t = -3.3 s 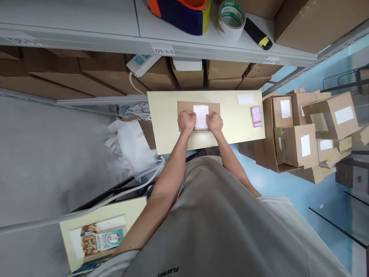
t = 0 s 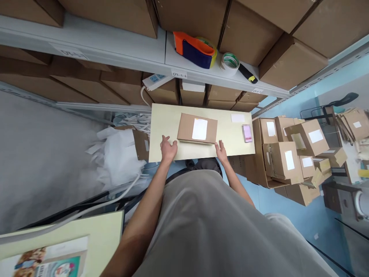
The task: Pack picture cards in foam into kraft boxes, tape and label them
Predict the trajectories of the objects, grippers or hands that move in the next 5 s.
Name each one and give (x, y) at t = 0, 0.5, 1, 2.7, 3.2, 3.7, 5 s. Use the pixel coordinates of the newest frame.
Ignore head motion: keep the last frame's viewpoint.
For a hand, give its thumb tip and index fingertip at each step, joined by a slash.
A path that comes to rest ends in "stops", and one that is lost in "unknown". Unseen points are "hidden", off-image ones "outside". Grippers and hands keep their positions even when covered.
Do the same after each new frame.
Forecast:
kraft cardboard box: (197, 129) (205, 139) (210, 148) hidden (277, 129) stops
white shipping label: (200, 129) (207, 145) (210, 154) hidden (282, 129) stops
left hand: (177, 141)/(168, 132) (186, 145)/(176, 130) unknown
right hand: (213, 142)/(219, 139) (227, 141)/(228, 136) (228, 154)/(228, 149) (273, 144)/(273, 137) (273, 144)/(272, 137) (269, 149)/(266, 141) outside

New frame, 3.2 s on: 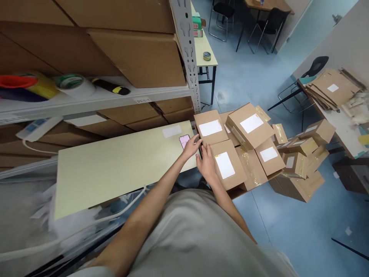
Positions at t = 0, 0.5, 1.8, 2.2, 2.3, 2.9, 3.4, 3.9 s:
left hand: (203, 140)/(203, 135) (141, 183)/(146, 183) unknown
right hand: (197, 155)/(200, 145) (149, 176)/(152, 163) unknown

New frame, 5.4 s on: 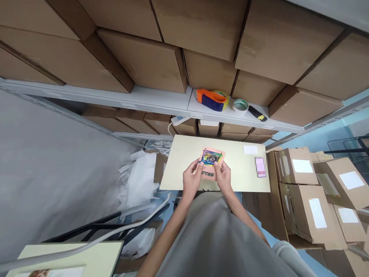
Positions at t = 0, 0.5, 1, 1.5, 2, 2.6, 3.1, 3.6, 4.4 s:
pink picture card: (211, 163) (213, 165) (214, 157) (223, 162) (223, 164) (221, 166) (216, 169) stops
left hand: (203, 163)/(203, 160) (207, 163)/(207, 159) (208, 164)/(208, 164) (217, 173)/(217, 169) (211, 169)/(210, 168) (211, 171)/(210, 165) (206, 171)/(204, 168) (215, 175)/(214, 172) (207, 173)/(207, 171)
right hand: (215, 161)/(211, 160) (215, 164)/(211, 160) (218, 161)/(216, 160) (214, 167)/(214, 163) (225, 162)/(220, 160) (222, 164)/(217, 166) (219, 166)/(213, 164) (212, 171)/(210, 164) (216, 170)/(213, 163)

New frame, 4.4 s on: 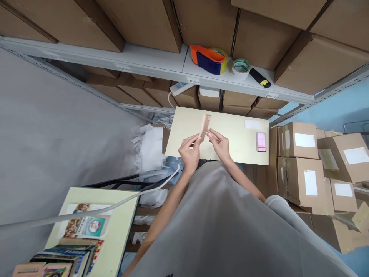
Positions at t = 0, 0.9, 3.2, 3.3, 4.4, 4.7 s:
pink picture card: (204, 128) (209, 143) (197, 135) (197, 135) (206, 133) (207, 131)
left hand: (200, 137)/(200, 136) (196, 143)/(196, 143) (202, 128)/(206, 125) (201, 130)/(206, 129) (194, 131)/(193, 131) (197, 131)/(196, 131)
right hand: (208, 133)/(207, 129) (213, 142)/(213, 139) (194, 149)/(190, 149) (194, 148)/(191, 148) (218, 131)/(216, 129) (214, 134)/(213, 135)

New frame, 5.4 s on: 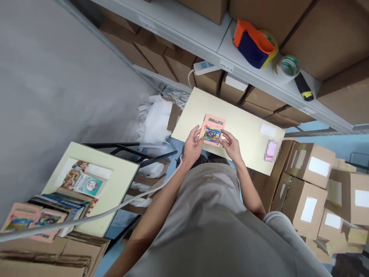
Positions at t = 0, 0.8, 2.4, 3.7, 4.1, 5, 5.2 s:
pink picture card: (213, 130) (198, 108) stops
white foam sheet: hidden hidden (149, 117) (142, 115) (140, 116) (139, 117) (137, 117)
left hand: (205, 137)/(200, 126) (189, 111)/(188, 108) unknown
right hand: (218, 138)/(219, 130) (199, 109)/(203, 111) (159, 134)/(160, 134) (145, 121)/(148, 124) (138, 121)/(143, 123) (145, 135)/(144, 131) (144, 130)/(145, 130)

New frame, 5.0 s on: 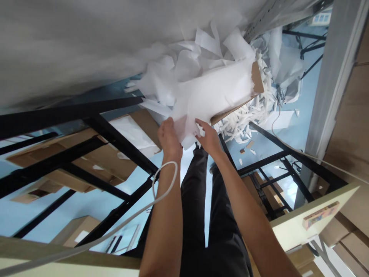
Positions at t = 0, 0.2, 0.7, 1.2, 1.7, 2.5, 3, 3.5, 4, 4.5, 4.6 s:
white foam sheet: (212, 97) (210, 97) (202, 101) (204, 101) (202, 132) (339, 248) (321, 270) (290, 236) outside (304, 257) (299, 250)
left hand: (169, 115)/(176, 120) (168, 113)/(171, 117) (192, 119)/(192, 122) (178, 114)/(188, 116) (149, 115)/(178, 114) (328, 260)/(313, 243) outside/(320, 266) (297, 232)/(291, 229) outside (290, 221)/(294, 219) (290, 220)/(293, 221)
right hand: (192, 132)/(193, 119) (198, 124)/(197, 122) (190, 134)/(186, 124) (200, 122)/(198, 117) (206, 153)/(200, 158) (337, 251)/(322, 233) (312, 262)/(300, 252) (291, 235)/(292, 228) (325, 271)/(321, 255) (313, 268)/(304, 258) (311, 266)/(304, 258)

